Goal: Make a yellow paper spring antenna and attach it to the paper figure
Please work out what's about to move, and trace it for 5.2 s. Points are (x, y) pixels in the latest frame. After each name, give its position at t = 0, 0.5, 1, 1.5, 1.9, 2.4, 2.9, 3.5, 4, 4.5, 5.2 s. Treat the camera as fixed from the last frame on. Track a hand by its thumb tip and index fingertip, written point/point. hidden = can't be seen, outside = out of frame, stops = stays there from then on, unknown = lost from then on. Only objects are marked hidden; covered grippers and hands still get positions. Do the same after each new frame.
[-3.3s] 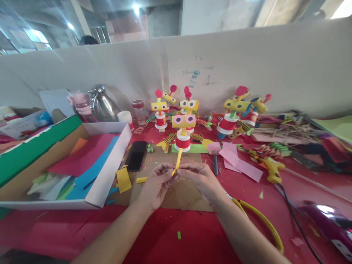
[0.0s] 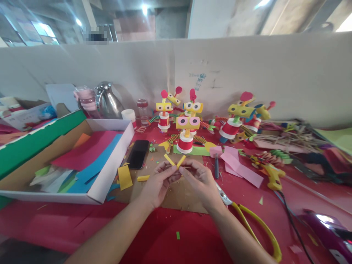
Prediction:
left hand: (176, 166)/(174, 164) (170, 162)/(176, 164) (170, 162)/(173, 162) (170, 163)/(171, 161) (173, 165)/(172, 163) (173, 164)/(174, 164) (173, 164)/(173, 165) (175, 167)/(175, 167) stops

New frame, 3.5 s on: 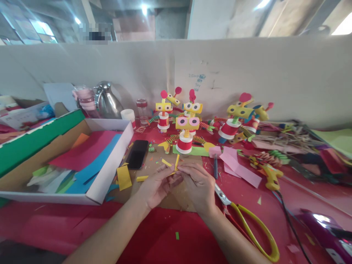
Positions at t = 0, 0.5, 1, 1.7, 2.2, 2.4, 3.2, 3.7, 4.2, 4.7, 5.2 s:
right hand: (183, 170)/(174, 169) (178, 170)/(176, 167) (179, 170)/(174, 168) (179, 170)/(174, 168) (179, 169)/(176, 167) (180, 169)/(176, 167) (179, 170)/(175, 168) (176, 173)/(173, 168) (177, 173)/(173, 169) (177, 175)/(171, 174) (180, 175)/(170, 175)

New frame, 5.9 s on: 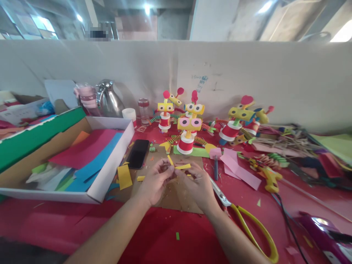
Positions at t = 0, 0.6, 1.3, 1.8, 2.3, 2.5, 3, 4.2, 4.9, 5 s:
left hand: (175, 167)/(173, 165) (176, 165)/(174, 166) (179, 169)/(176, 167) (181, 170)/(180, 167) (181, 171)/(179, 167) (181, 172)/(179, 170) (181, 172)/(180, 173) (179, 169)/(179, 170) stops
right hand: (178, 170)/(174, 168) (180, 168)/(174, 169) (182, 167)/(177, 168) (182, 168)/(180, 170) stops

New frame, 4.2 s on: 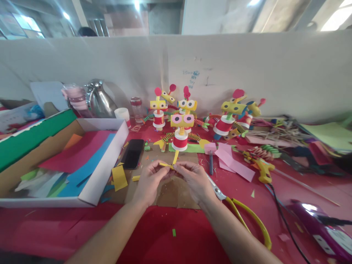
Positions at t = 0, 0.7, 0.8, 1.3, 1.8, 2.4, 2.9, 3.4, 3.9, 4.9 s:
left hand: (172, 167)/(172, 167) (172, 167)/(173, 167) (172, 167)/(174, 167) (173, 167)/(171, 165) (171, 165)/(170, 164) (171, 166)/(168, 165) (170, 165)/(169, 160) (173, 168)/(171, 164) stops

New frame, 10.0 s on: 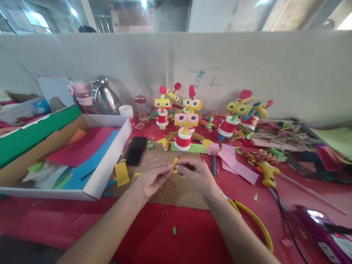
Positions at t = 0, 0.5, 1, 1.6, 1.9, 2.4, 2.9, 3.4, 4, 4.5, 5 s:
right hand: (176, 167)/(173, 163) (176, 167)/(169, 164) (178, 167)/(169, 165) (172, 169)/(171, 164) (173, 168)/(171, 164) (176, 169)/(172, 166) (176, 168)/(176, 164) (177, 169)/(180, 159) (178, 165)/(178, 163) (179, 165)/(178, 164) (176, 167)/(180, 161)

